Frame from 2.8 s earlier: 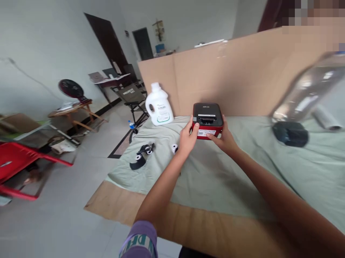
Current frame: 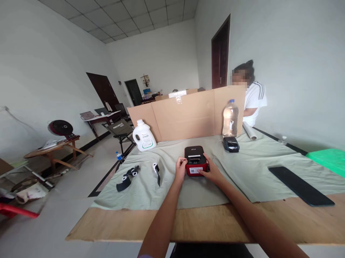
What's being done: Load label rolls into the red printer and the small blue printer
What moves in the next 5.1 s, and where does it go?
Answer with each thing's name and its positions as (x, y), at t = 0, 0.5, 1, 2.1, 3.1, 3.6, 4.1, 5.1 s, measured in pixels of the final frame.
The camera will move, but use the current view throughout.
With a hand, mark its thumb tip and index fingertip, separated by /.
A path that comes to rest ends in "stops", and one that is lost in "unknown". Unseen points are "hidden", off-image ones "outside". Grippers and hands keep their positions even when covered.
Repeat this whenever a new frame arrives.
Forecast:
thick white label roll with dark tail: (156, 169) (156, 169) (156, 169) (156, 169) hidden hidden (171, 149) (187, 145)
left hand: (187, 159)/(185, 162) (186, 159)/(182, 156) (186, 158)/(184, 158) stops
right hand: (199, 169)/(202, 153) (198, 169)/(203, 153) (198, 170)/(205, 152) (196, 158)/(193, 158) unknown

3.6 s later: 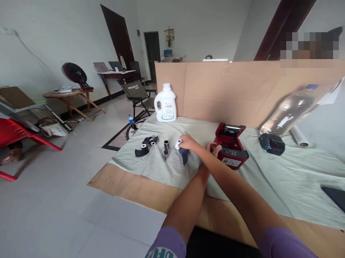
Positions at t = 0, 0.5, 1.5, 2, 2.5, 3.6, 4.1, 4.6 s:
thick white label roll with dark tail: hidden (216, 132) (239, 132) (233, 136) (230, 147) hidden hidden hidden

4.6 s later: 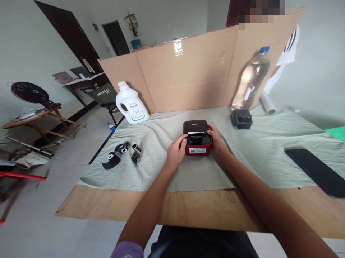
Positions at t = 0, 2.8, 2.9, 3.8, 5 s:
red label printer with black lid: (197, 138) (139, 125) stops
small dark blue printer: (241, 119) (241, 119) hidden hidden (195, 150)
left hand: (185, 139)/(188, 135) (128, 125)/(131, 126) (128, 125)/(130, 125) (204, 173)/(208, 160) (187, 156)/(193, 145)

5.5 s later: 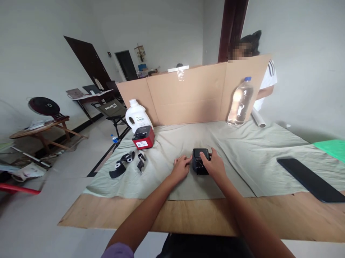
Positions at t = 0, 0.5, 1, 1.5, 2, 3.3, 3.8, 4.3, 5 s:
thin black label roll: (142, 158) (142, 158) (142, 158) (142, 158) (142, 158) (142, 158) (184, 145) (187, 154) (198, 154)
left hand: (186, 166)/(193, 158) (186, 164)/(193, 159) (192, 161)/(194, 158) (195, 162)/(194, 157) (191, 160)/(194, 157) (191, 162)/(195, 158) (181, 151)/(184, 154) (186, 154)/(185, 153) (199, 168)/(199, 159)
right hand: (202, 153)/(211, 148) (209, 154)/(209, 152) (214, 158)/(211, 156) (209, 152)/(205, 150) (204, 154)/(202, 152) (142, 158)/(138, 159) (189, 146)/(183, 141) (190, 155)/(184, 152) (201, 152)/(199, 149)

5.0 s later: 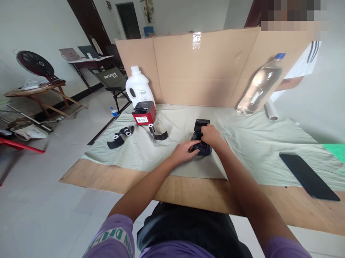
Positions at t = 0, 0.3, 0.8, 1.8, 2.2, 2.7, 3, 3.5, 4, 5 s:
red label printer with black lid: (144, 114) (144, 114) (144, 114) (144, 114) (144, 114) (144, 114) (144, 112) (178, 101) (195, 131) (196, 132)
small dark blue printer: (202, 144) (202, 142) (202, 143) (245, 118) (245, 121) (248, 121) stops
left hand: (199, 150)/(201, 142) (199, 150)/(201, 142) (199, 151)/(202, 143) (245, 128)/(245, 115) (247, 131)/(246, 118) (135, 107)/(131, 103) (136, 113)/(138, 112) (169, 106)/(165, 98) (189, 134)/(184, 125) (181, 131)/(185, 128)
right hand: (204, 135)/(202, 132) (206, 126)/(206, 120) (203, 136)/(200, 131) (257, 107)/(259, 108) (256, 113)/(259, 115) (176, 115)/(176, 111) (146, 119)/(149, 109) (174, 112)/(191, 93) (194, 139)/(207, 124) (208, 130)/(205, 124)

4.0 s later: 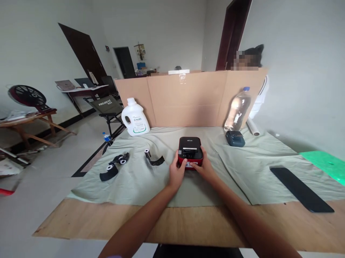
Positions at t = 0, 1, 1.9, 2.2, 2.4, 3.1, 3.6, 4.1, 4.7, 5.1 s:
thick white label roll with dark tail: hidden hidden (183, 137) (132, 151) (132, 157) stops
small label roll with curled black tail: (148, 154) (148, 154) (148, 154) (149, 153) (149, 152) (151, 148) (194, 143) (192, 150) hidden hidden
left hand: (185, 158)/(179, 148) (177, 154)/(181, 151) (179, 156)/(181, 150) unknown
right hand: (191, 161)/(201, 145) (202, 151)/(199, 145) (182, 140)/(180, 137) (134, 153)/(128, 148) (133, 157)/(130, 155) (153, 150)/(152, 146) (195, 143)/(198, 139) (195, 143)/(193, 142) (201, 146)/(202, 138) (201, 146)/(201, 139)

